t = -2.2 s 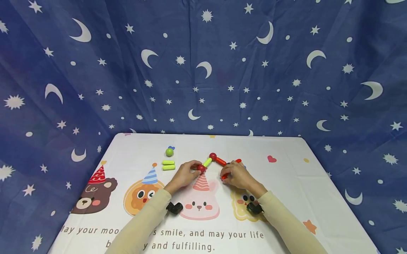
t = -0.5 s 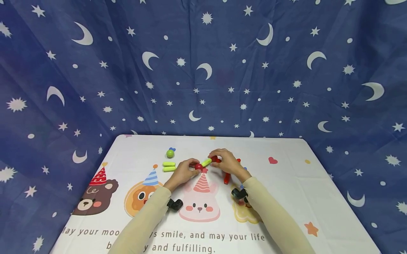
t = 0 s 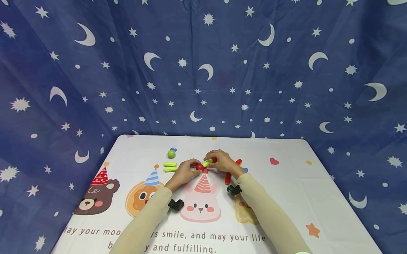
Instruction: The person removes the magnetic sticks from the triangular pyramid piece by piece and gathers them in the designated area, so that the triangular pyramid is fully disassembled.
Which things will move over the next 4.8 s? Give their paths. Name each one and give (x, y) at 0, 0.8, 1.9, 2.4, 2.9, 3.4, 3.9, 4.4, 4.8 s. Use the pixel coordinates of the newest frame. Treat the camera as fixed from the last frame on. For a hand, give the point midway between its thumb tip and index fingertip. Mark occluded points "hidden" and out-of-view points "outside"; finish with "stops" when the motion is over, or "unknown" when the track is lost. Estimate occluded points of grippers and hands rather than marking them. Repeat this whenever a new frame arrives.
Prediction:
red magnetic ball: (200, 167) (198, 169) (174, 159) (164, 154) stops
left hand: (201, 167) (200, 170) (175, 158) (165, 154) (162, 153) (163, 153) (162, 153) (164, 151) (177, 152)

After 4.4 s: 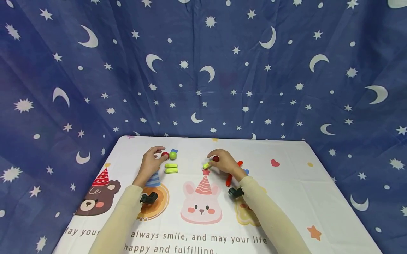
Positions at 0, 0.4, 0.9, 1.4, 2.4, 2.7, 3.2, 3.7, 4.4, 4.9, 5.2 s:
lime green magnetic stick: (208, 164) (209, 164) (209, 164) (209, 164) (209, 164) (209, 165) (204, 167) (197, 169) (184, 171) (173, 175) (172, 177)
left hand: (165, 152) (178, 153) (195, 157) (206, 162) (207, 165) (207, 166) (202, 169) (196, 170) (182, 172) (172, 176) (169, 178)
right hand: (208, 160) (214, 158) (220, 157) (217, 157) stops

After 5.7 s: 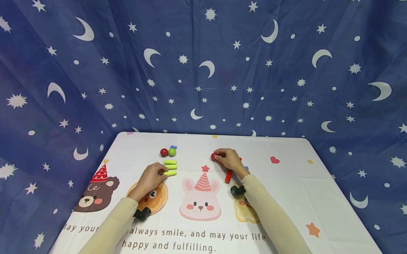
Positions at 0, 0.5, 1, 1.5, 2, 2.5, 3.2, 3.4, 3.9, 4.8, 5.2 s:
red magnetic ball: (214, 157) (214, 157) (214, 157) (215, 157) (215, 157) (215, 157) (215, 157) (214, 157) (213, 157) (209, 157) (204, 160)
left hand: (167, 173) (166, 170) (166, 169) (177, 165) (192, 158) (202, 155) (210, 155) (212, 156) (214, 157) (210, 157) (204, 159)
right hand: (214, 155) (214, 155) (214, 154) (220, 150) (226, 154) (225, 158) (219, 160) stops

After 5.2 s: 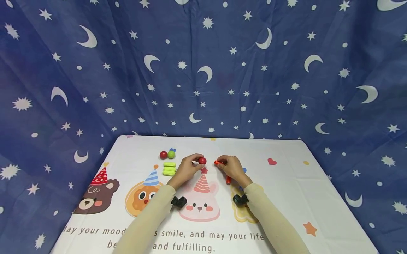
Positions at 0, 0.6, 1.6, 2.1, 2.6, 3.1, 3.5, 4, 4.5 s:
red magnetic ball: (202, 161) (185, 159) (159, 158) stops
left hand: (203, 160) (186, 159) (159, 157) (155, 157) (156, 157) (157, 153) (172, 154) (201, 157) (216, 161)
right hand: (216, 163) (216, 163) (216, 163) (216, 163) (216, 163) (217, 161) (223, 159) (228, 161) (227, 163)

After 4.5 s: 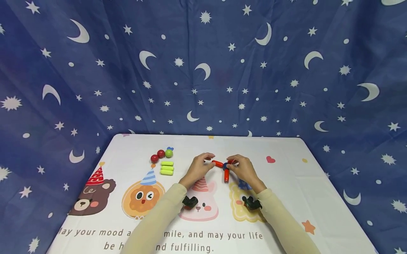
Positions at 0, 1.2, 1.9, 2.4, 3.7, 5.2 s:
red magnetic stick: (218, 164) (217, 165) (210, 168) (201, 169) (174, 176) (165, 176)
left hand: (214, 160) (219, 166) (212, 169) (203, 171) (176, 176) (166, 177)

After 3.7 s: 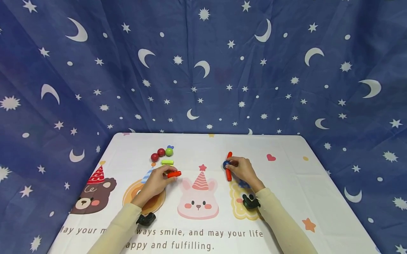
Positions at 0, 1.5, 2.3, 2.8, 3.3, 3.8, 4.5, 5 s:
red magnetic stick: (174, 174) (165, 175) stops
red magnetic stick: hidden (228, 175) (222, 172) (217, 169) stops
red magnetic stick: hidden (229, 156) (234, 163) stops
left hand: (176, 175) (166, 175) (165, 173) (166, 168) (181, 163) (197, 163) (209, 164) (215, 164)

